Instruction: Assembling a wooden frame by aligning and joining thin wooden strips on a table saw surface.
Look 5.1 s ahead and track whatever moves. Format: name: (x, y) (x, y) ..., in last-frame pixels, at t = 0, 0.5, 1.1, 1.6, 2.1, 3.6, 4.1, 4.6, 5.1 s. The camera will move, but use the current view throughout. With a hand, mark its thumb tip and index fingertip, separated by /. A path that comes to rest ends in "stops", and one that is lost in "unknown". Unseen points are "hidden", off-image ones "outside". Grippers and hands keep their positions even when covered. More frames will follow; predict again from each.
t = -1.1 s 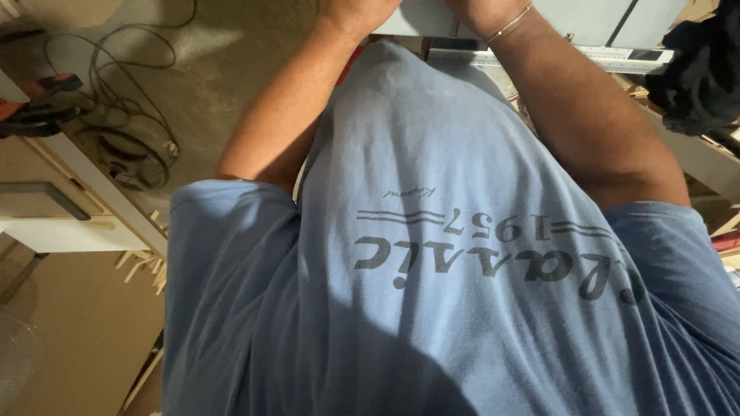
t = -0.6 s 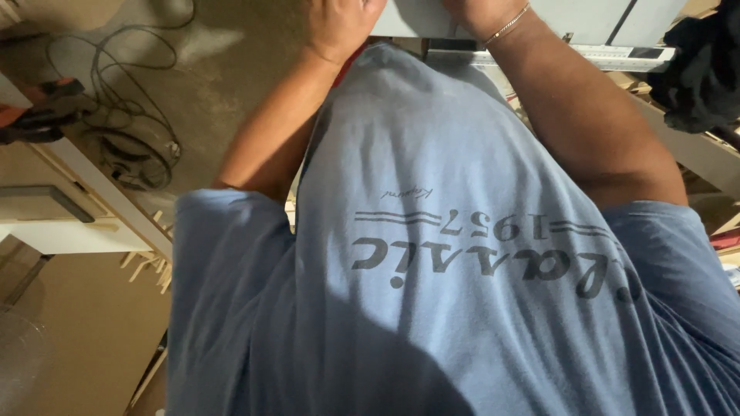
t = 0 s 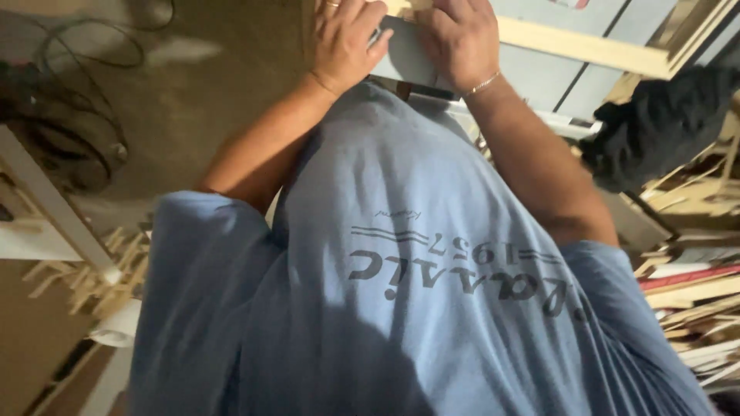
left hand: (387, 32)/(376, 23) (396, 27)/(397, 14) (389, 27)/(389, 26) (395, 29)/(398, 21) (407, 54)/(407, 25) (395, 44)/(404, 18) unknown

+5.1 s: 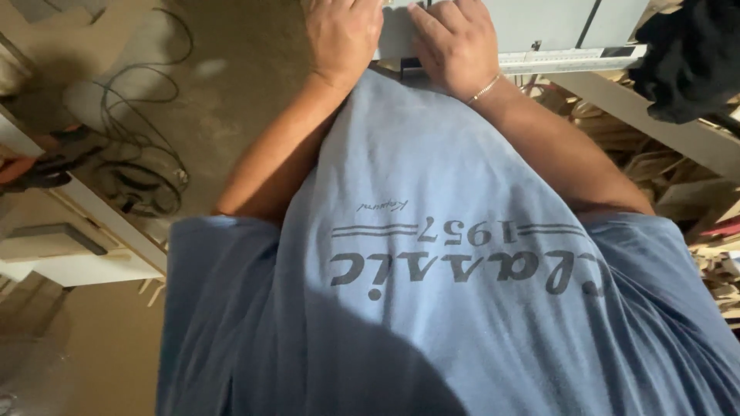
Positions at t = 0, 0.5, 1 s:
left hand: (373, 6)/(372, 9) (371, 7)/outside (368, 15)/outside
right hand: (417, 30)/(411, 8) (409, 33)/outside (409, 24)/(400, 2)

